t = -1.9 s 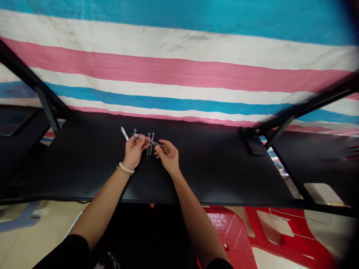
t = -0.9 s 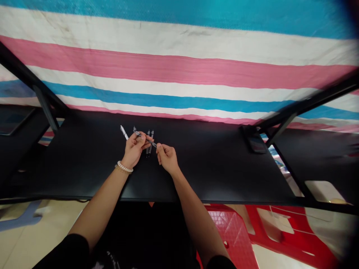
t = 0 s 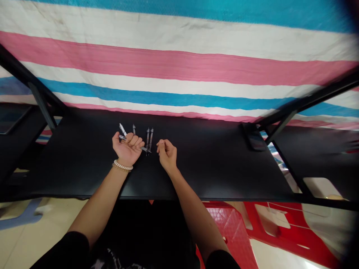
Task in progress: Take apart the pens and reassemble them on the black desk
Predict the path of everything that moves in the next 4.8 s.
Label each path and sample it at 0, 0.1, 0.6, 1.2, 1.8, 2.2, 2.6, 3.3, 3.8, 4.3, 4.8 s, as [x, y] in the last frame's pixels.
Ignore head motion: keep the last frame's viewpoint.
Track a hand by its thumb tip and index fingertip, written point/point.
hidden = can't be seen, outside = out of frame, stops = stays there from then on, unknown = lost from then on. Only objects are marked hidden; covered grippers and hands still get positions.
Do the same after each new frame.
clear pen with dark grip: [135, 145] [135, 146] [135, 145] [138, 142] [133, 139] [125, 136] [118, 134] [125, 130] stops
left hand: [118, 129]/[125, 144] [118, 129]/[125, 144] [117, 128]/[125, 144] [130, 127]/[131, 143] [125, 128]/[128, 137] unknown
right hand: [160, 139]/[157, 146] [161, 139]/[157, 146] [161, 139]/[157, 148] [150, 148]/[145, 146] [147, 150]/[144, 150] [149, 151]/[147, 151] [151, 150]/[150, 151] [154, 144]/[154, 139] [155, 142]/[151, 147] [154, 142]/[153, 141] [155, 142]/[155, 140]

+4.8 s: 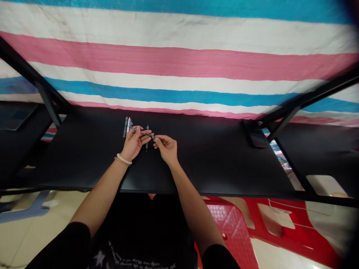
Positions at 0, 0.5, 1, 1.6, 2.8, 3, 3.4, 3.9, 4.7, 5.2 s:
grey translucent pen: [146, 133] [146, 134] [147, 133] [147, 136] [145, 135] [145, 135] [145, 135] [145, 136] [144, 136] [135, 144]
left hand: [140, 125]/[141, 129] [139, 124]/[140, 129] [133, 123]/[136, 127] [140, 125]/[141, 130] [138, 125]/[140, 129] [138, 125]/[140, 129] [138, 125]/[140, 129] [139, 125]/[141, 129] [139, 124]/[141, 129] [124, 127]/[127, 139]
right hand: [154, 138]/[154, 136] [156, 137]/[156, 134] [159, 135]/[159, 136] [153, 140]/[152, 138] [152, 139]/[151, 143] [151, 140]/[151, 142] [151, 140]/[150, 140] [150, 141]/[149, 141] [152, 140]/[153, 152] [151, 140]/[151, 148]

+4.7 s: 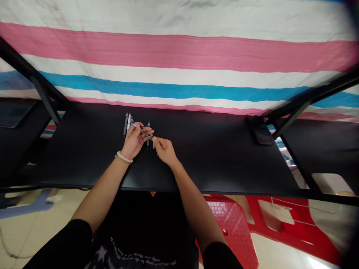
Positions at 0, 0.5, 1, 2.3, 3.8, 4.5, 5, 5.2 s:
grey translucent pen: [145, 133] [136, 141] [134, 141] [140, 126] [142, 121] stops
grey translucent pen: [148, 135] [148, 135] [148, 135] [150, 133] [153, 133] [145, 126] stops
left hand: [140, 121]/[142, 126] [125, 124]/[128, 137] [123, 123]/[126, 138] [141, 135]/[146, 130] [149, 134]/[150, 131] [148, 128]/[145, 123] [150, 128]/[148, 127] [150, 128]/[147, 129]
right hand: [153, 137]/[154, 149] [152, 138]/[153, 145] [150, 139]/[153, 146] [151, 145]/[150, 143] [154, 141]/[151, 141] [153, 140]/[150, 140] [156, 137]/[154, 137] [156, 136]/[154, 139]

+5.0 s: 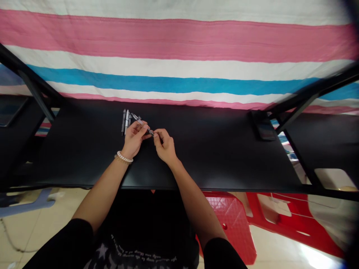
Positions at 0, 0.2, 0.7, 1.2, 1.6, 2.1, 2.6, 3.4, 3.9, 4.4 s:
right hand: [155, 134]/[153, 134] [155, 133]/[154, 136] [154, 133]/[153, 142] [153, 133]/[155, 144] [153, 133]/[155, 144] [153, 133]/[155, 144] [153, 134]/[155, 145] [151, 134]/[152, 143] [157, 130]/[155, 140] [157, 132]/[154, 139]

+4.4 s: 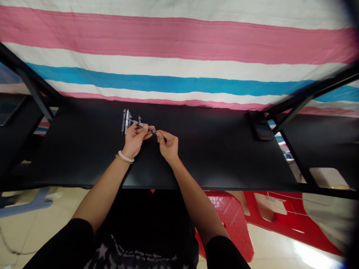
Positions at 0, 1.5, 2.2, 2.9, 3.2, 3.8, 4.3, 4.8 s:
right hand: [157, 131]/[154, 139] [153, 133]/[153, 129] [153, 133]/[153, 131] [152, 134]/[153, 132] [152, 134]/[153, 133] [151, 136]/[151, 136] [151, 135]/[151, 136] [155, 132]/[154, 132]

